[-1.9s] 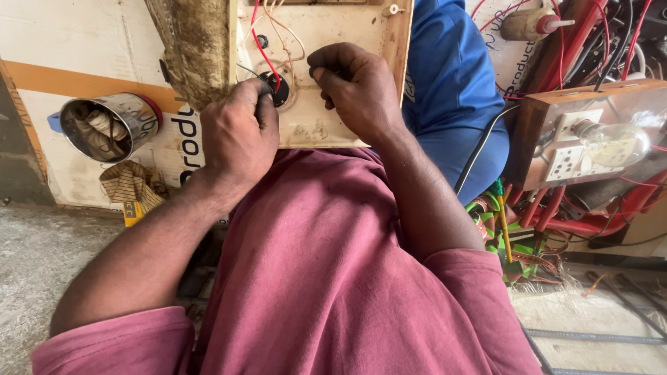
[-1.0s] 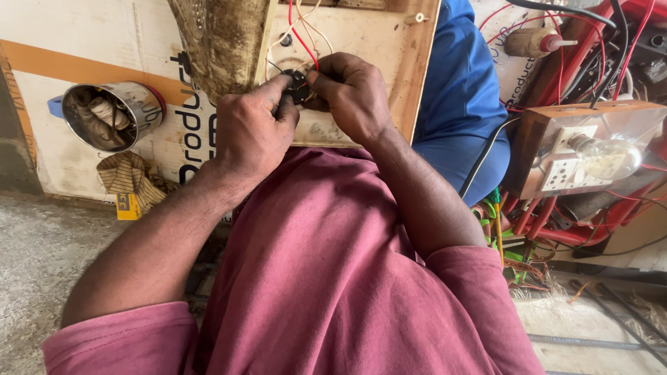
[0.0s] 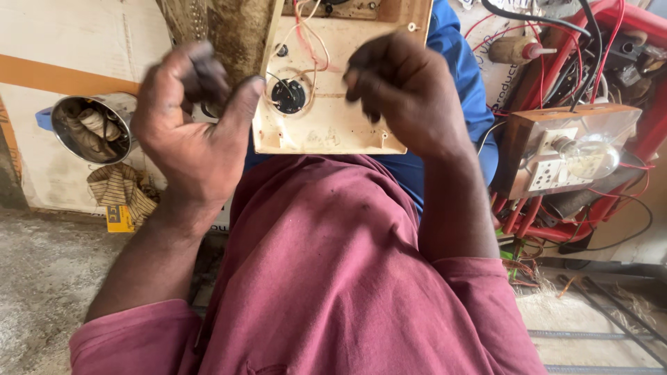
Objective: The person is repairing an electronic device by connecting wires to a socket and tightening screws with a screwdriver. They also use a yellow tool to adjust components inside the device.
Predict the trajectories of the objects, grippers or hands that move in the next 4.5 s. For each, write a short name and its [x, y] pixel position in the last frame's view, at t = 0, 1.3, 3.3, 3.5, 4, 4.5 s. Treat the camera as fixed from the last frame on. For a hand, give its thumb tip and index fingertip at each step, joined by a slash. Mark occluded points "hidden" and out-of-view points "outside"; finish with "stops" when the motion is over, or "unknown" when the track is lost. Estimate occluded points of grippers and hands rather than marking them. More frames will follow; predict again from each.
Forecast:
dirty brown cover panel: [219, 31] [126, 17] [106, 13] [102, 13] [143, 7] [196, 3]
green wire: hidden [248, 48] outside outside hidden hidden
left hand: [251, 84]/[216, 54] [144, 30]/[135, 1] [118, 24]/outside [123, 23]/outside [164, 34]/outside [235, 53]/[186, 0]
right hand: [358, 75]/[359, 65] outside/[380, 1] outside outside/[358, 1] outside [321, 38]/[323, 32]

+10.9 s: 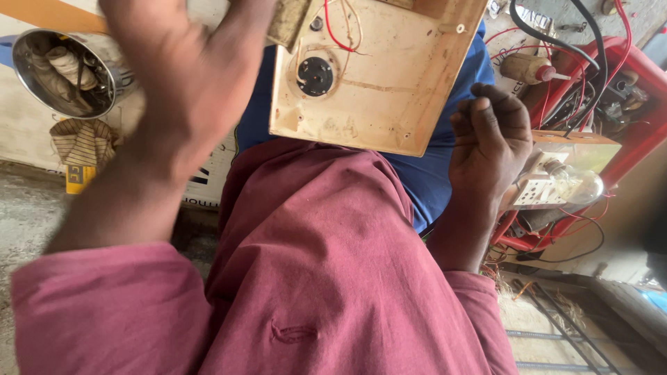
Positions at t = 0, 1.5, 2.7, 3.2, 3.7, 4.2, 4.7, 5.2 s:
cream plastic appliance housing: [375, 36] [369, 40] outside outside [416, 22] outside outside outside
yellow screwdriver: hidden hidden hidden [516, 64] [484, 78] outside outside outside
right hand: [484, 100]/[490, 90] [480, 111]/[486, 93] [551, 225]/[541, 217] [586, 234]/[574, 227] [479, 101]/[490, 96] outside [332, 1]/outside [324, 9]/outside

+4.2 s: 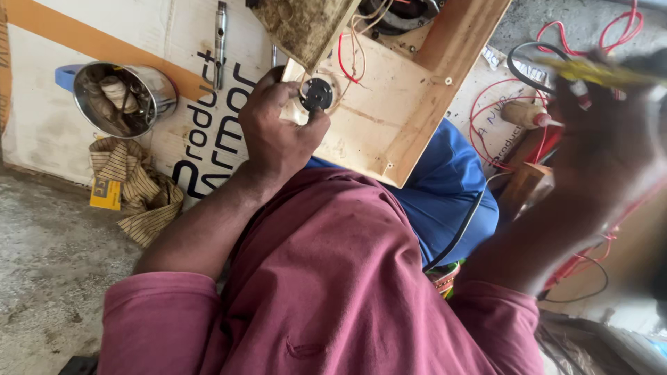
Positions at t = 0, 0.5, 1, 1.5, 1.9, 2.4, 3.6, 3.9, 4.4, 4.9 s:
cream plastic appliance housing: [401, 57] [387, 45] [385, 48] [384, 48] [392, 52] [383, 48] stops
yellow screwdriver: [589, 72] [353, 56] [347, 61] [339, 104] [331, 53] [357, 68] [334, 74] [386, 61] [365, 78] [336, 77]
beige wires: [360, 29] [360, 29] [360, 29] [360, 29] [360, 29] [360, 29] [360, 29] [360, 29] [360, 29] [352, 15]
left hand: [317, 101]/[305, 93] [307, 100]/[295, 76] [306, 101]/[295, 75] [308, 100]/[295, 76] [307, 105]/[296, 83] [304, 102]/[292, 66] [303, 98]/[289, 58] [304, 104]/[292, 67] [302, 100]/[299, 90] [305, 104]/[298, 94]
right hand: [610, 88]/[625, 66] [347, 69]/[368, 36] [340, 73]/[359, 49] [339, 115]/[361, 111] [320, 63]/[331, 30] [341, 72]/[370, 56] [322, 81]/[354, 75] [379, 67]/[405, 36] [343, 77]/[345, 66] [315, 81]/[314, 66]

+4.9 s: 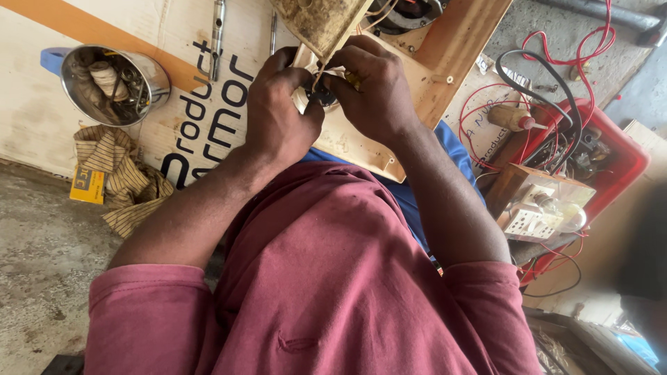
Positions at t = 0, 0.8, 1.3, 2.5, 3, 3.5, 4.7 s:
cream plastic appliance housing: [396, 54] [399, 54] [406, 50] [399, 54] [401, 51] [404, 53] [410, 54]
yellow screwdriver: [352, 77] [349, 67] [372, 92] [360, 73] [368, 73] [360, 75] [349, 69]
left hand: [317, 102]/[312, 91] [318, 98]/[319, 83] [325, 74]/[317, 60] [309, 71]/[306, 75] [307, 71]/[307, 76] [311, 69]/[314, 68] [318, 89]/[322, 85]
right hand: [330, 79]/[331, 65] [326, 67]/[331, 59] [344, 89]/[348, 75] [354, 70]/[370, 59] [379, 75]/[402, 74] [368, 77]/[389, 77] [329, 77]/[327, 61]

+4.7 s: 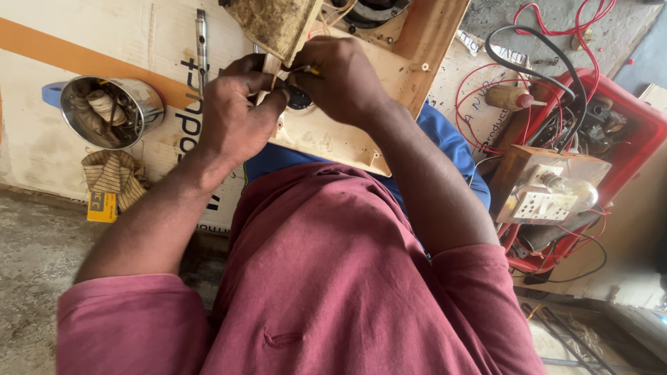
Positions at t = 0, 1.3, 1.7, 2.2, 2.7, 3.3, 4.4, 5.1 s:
cream plastic appliance housing: [370, 47] [369, 55] [365, 55] [366, 54] [366, 54] [369, 53] [374, 56] [373, 33]
yellow screwdriver: [310, 70] hidden hidden hidden hidden hidden hidden [403, 140]
beige wires: [338, 15] [333, 25] [323, 33] [323, 33] [319, 49] [314, 67] hidden [356, 25]
left hand: [282, 94]/[286, 89] [286, 98]/[296, 72] [280, 74]/[283, 79] [282, 76]/[290, 76] [279, 80]/[288, 62] [281, 85]/[284, 81] [294, 113]/[294, 74] [386, 98]/[390, 71]
right hand: [291, 81]/[286, 65] [303, 66]/[304, 67] [305, 87]/[304, 73] [303, 78]/[306, 73] [295, 65]/[299, 49] [315, 73]/[319, 60] [311, 38]/[313, 35] [420, 79]/[414, 71]

